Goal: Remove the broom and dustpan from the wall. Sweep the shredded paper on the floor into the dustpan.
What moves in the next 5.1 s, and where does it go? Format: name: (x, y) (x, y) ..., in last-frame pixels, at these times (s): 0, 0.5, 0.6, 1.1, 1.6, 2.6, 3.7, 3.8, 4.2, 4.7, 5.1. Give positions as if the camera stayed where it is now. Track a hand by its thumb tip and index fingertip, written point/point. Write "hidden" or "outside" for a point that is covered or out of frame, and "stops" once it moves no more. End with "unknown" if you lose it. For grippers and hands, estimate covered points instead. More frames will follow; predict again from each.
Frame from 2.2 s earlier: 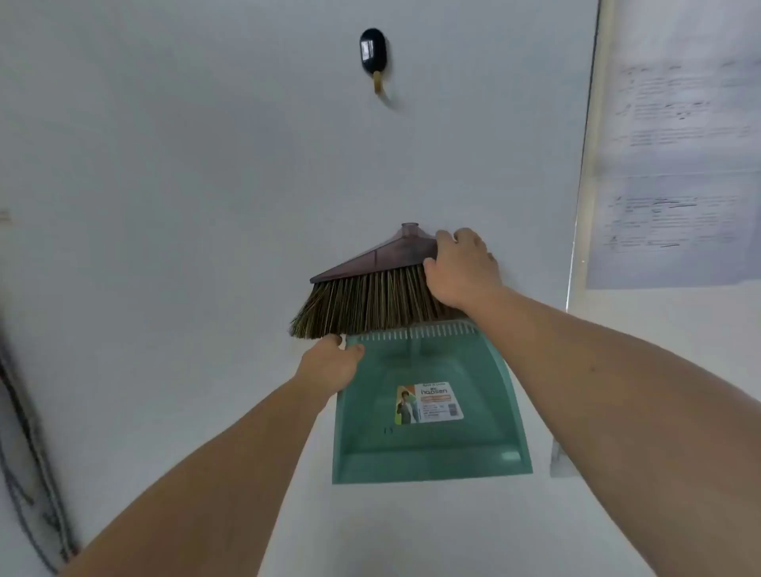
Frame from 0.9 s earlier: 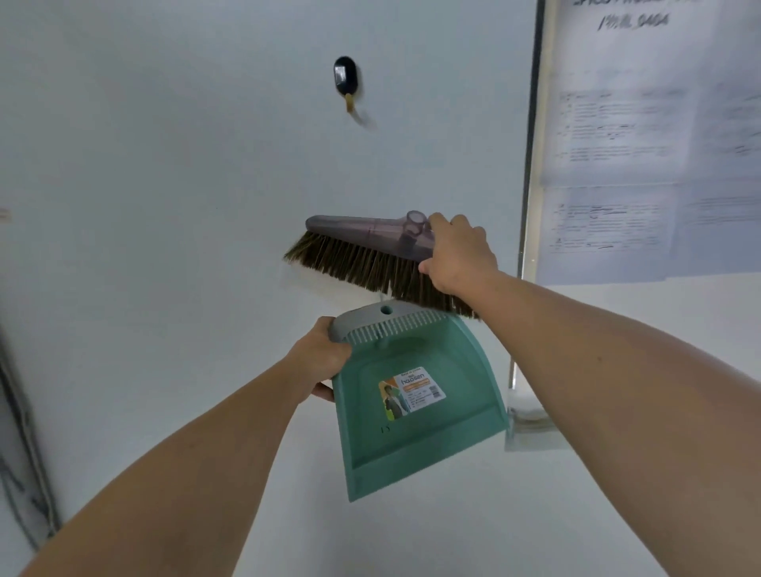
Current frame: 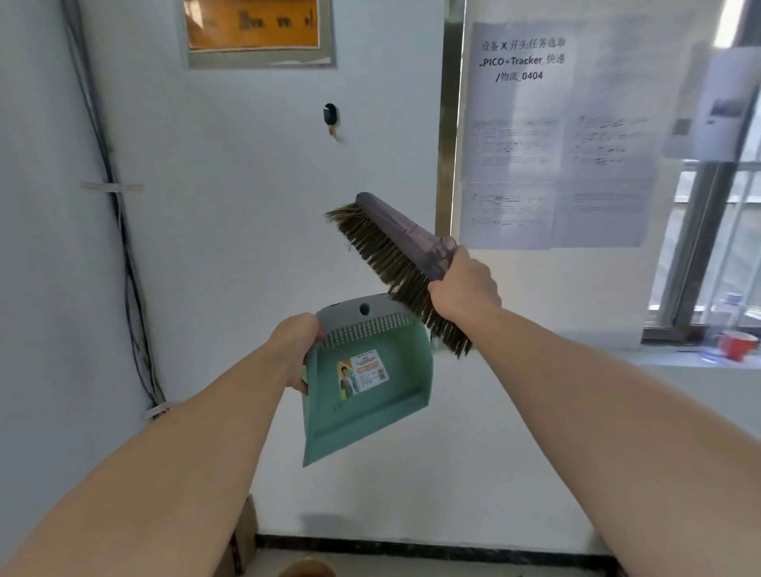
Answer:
purple-gray broom head with dark bristles: (403, 259) (399, 368) (399, 411) outside outside outside outside outside outside outside outside
green dustpan with gray comb: (365, 371) (336, 493) (327, 533) outside outside outside outside outside outside outside outside
left hand: (321, 340)/(335, 337) (311, 428)/(309, 433) (306, 477)/(305, 463) outside outside outside outside outside outside outside outside
right hand: (436, 285)/(449, 258) (433, 391)/(454, 370) (439, 436)/(456, 408) outside outside outside outside outside outside outside outside

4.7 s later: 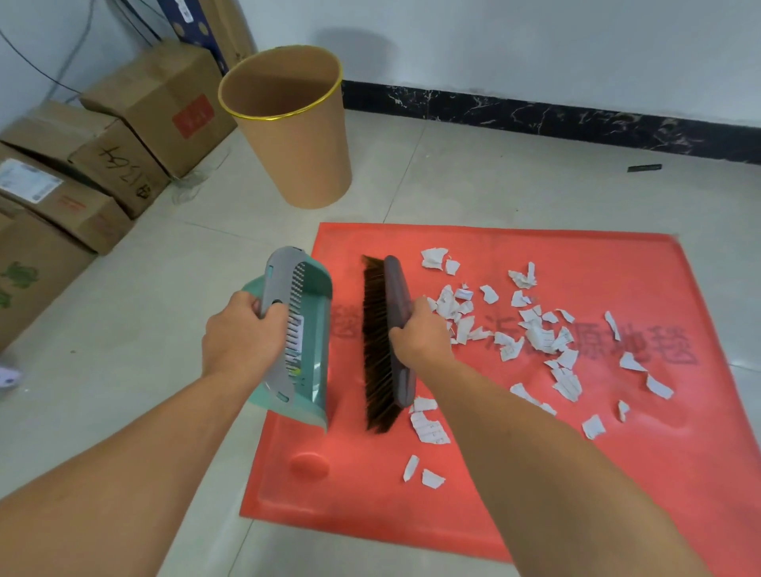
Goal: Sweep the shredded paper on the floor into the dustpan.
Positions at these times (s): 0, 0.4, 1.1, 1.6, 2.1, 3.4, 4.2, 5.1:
purple-gray broom head with dark bristles: (388, 340) (459, 337) (420, 293) (494, 330) (597, 345) (495, 282) (491, 262) (533, 314)
green dustpan with gray comb: (293, 339) (342, 331) (358, 332) (371, 334) (389, 331) (354, 326) (357, 322) (382, 331)
white shredded paper scraps: (517, 345) (561, 361) (537, 330) (554, 378) (530, 371) (518, 363) (512, 369) (518, 394)
left hand: (274, 304)/(265, 315) (319, 295)/(306, 303) (343, 293)/(329, 306) (363, 290)/(349, 300) (368, 288)/(356, 303) (326, 284)/(308, 301) (331, 283)/(313, 298) (364, 285)/(344, 302)
right hand: (400, 328)/(410, 315) (474, 328)/(484, 315) (434, 281)/(443, 270) (519, 319)/(529, 309) (625, 335)/(638, 327) (518, 264)/(503, 252) (524, 248)/(507, 238) (563, 325)/(555, 299)

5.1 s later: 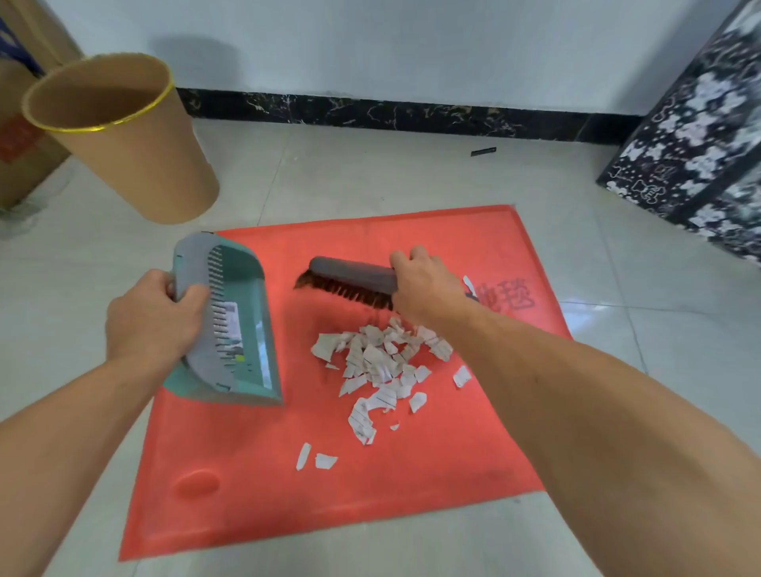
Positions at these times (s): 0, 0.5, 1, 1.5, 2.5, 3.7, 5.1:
purple-gray broom head with dark bristles: (380, 285) (530, 307) (470, 326) (485, 317) (445, 351) (279, 399) (339, 290)
green dustpan with gray comb: (227, 326) (253, 327) (256, 332) (248, 329) (242, 348) (164, 368) (201, 343)
white shredded paper scraps: (380, 364) (380, 364) (391, 359) (380, 362) (375, 364) (366, 362) (371, 386)
left hand: (196, 284)/(179, 304) (222, 286)/(206, 303) (223, 286)/(210, 305) (208, 285)/(194, 305) (205, 304)/(192, 321) (117, 313)/(103, 335) (143, 300)/(135, 321)
right hand: (405, 290)/(397, 269) (542, 292)/(549, 277) (472, 312)/(478, 301) (490, 309)/(500, 292) (445, 336)/(453, 322) (295, 387)/(303, 371) (359, 285)/(366, 274)

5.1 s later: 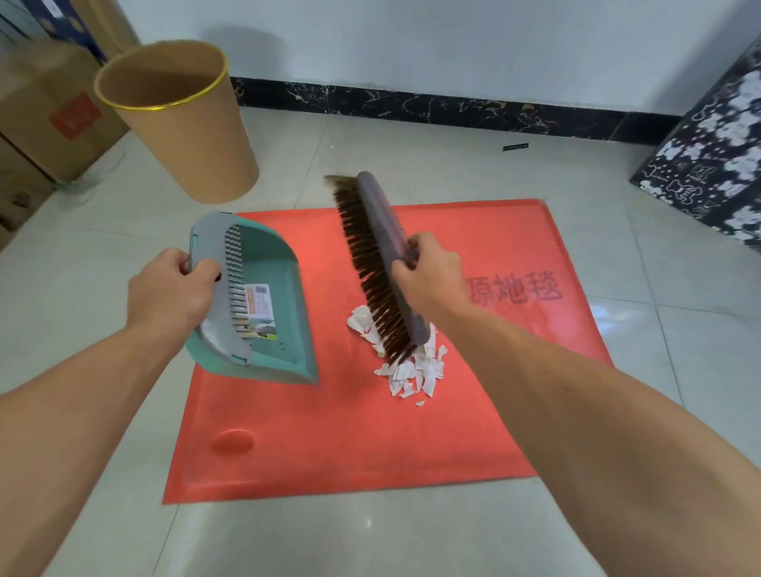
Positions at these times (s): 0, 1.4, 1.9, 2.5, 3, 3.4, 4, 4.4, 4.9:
purple-gray broom head with dark bristles: (380, 264) (399, 330) (345, 334) (369, 306) (426, 315) (450, 312) (442, 317) (445, 311) (445, 323)
green dustpan with gray comb: (253, 305) (281, 334) (280, 334) (281, 331) (313, 322) (336, 316) (334, 322) (339, 322) (344, 333)
white shredded paper scraps: (407, 356) (372, 328) (317, 334) (307, 324) (339, 314) (357, 312) (341, 332) (344, 333) (347, 342)
left hand: (206, 260)/(197, 279) (223, 309)/(214, 313) (221, 311)/(214, 314) (220, 337)/(217, 339) (248, 352)/(258, 335) (267, 355)/(283, 334) (263, 359)/(280, 341) (272, 359)/(289, 338) (274, 360)/(291, 338)
right hand: (400, 260)/(406, 250) (394, 315)/(405, 308) (346, 321)/(356, 315) (378, 292)/(390, 287) (433, 300)/(444, 293) (460, 300)/(469, 291) (454, 301)/(462, 293) (455, 299)/(463, 292) (456, 306)/(464, 301)

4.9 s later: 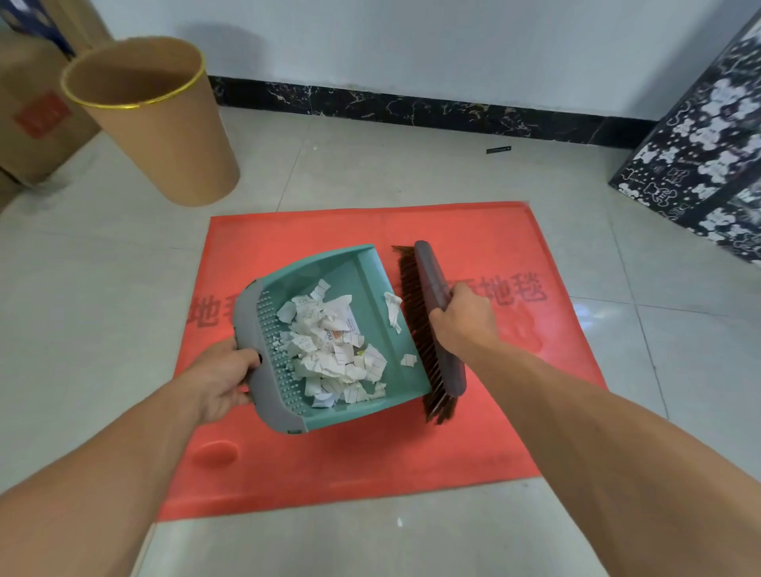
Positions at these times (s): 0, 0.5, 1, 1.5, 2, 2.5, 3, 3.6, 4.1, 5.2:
purple-gray broom head with dark bristles: (432, 327) (428, 329) (435, 329) (451, 330) (397, 336) (379, 336) (366, 338) (398, 309) (335, 320) (393, 339)
green dustpan with gray comb: (329, 339) (319, 336) (308, 323) (245, 363) (262, 365) (281, 358) (296, 358) (248, 356) (245, 337) (233, 388)
white shredded paper scraps: (333, 349) (322, 347) (315, 335) (244, 367) (261, 370) (279, 366) (290, 366) (246, 363) (242, 344) (232, 394)
left hand: (257, 369)/(275, 345) (238, 373)/(256, 343) (231, 380)/(250, 350) (174, 378)/(180, 363) (192, 376)/(205, 364) (211, 365)/(207, 313) (229, 368)/(222, 310) (181, 366)/(156, 310) (176, 346)/(157, 298) (158, 405)/(138, 343)
right hand: (443, 310)/(451, 304) (438, 312)/(445, 305) (444, 312)/(451, 307) (456, 317)/(463, 307) (393, 327)/(404, 316) (375, 327)/(381, 314) (365, 330)/(368, 314) (401, 290)/(410, 280) (338, 309)/(343, 297) (398, 329)/(401, 314)

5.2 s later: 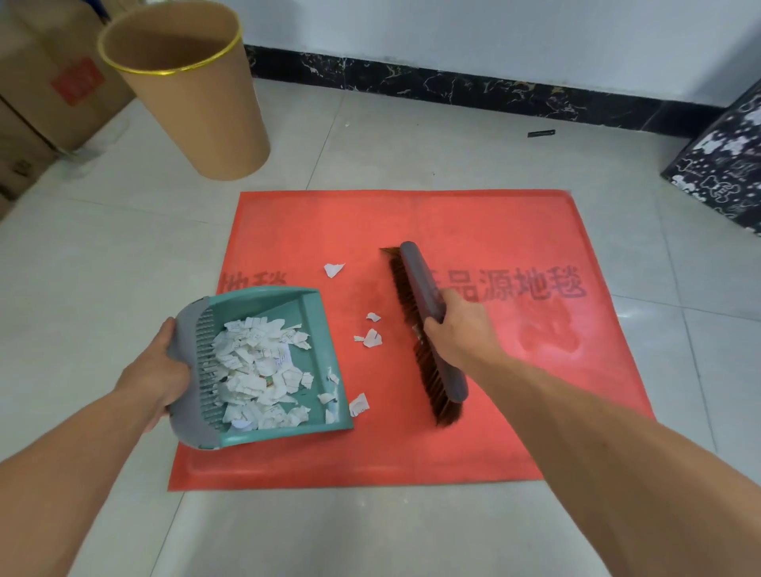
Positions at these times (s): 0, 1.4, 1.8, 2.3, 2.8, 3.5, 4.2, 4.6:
purple-gray broom head with dark bristles: (427, 328) (398, 305) (359, 293) (424, 282) (340, 301) (469, 302) (456, 296) (416, 325)
green dustpan with gray comb: (262, 366) (274, 344) (283, 342) (250, 332) (266, 322) (289, 354) (320, 358) (328, 359)
white shredded paper scraps: (260, 372) (275, 351) (283, 349) (253, 339) (267, 329) (295, 358) (322, 363) (330, 364)
left hand: (190, 379)/(172, 316) (201, 354)/(188, 297) (214, 350)/(201, 296) (176, 341)/(165, 285) (201, 328)/(185, 277) (216, 347)/(230, 282) (251, 351)/(257, 289) (258, 356)/(259, 294)
right hand: (433, 318)/(436, 302) (398, 293)/(404, 280) (376, 277)/(379, 259) (426, 268)/(430, 258) (349, 282)/(349, 263) (473, 286)/(477, 276) (468, 281)/(474, 259) (428, 308)/(430, 291)

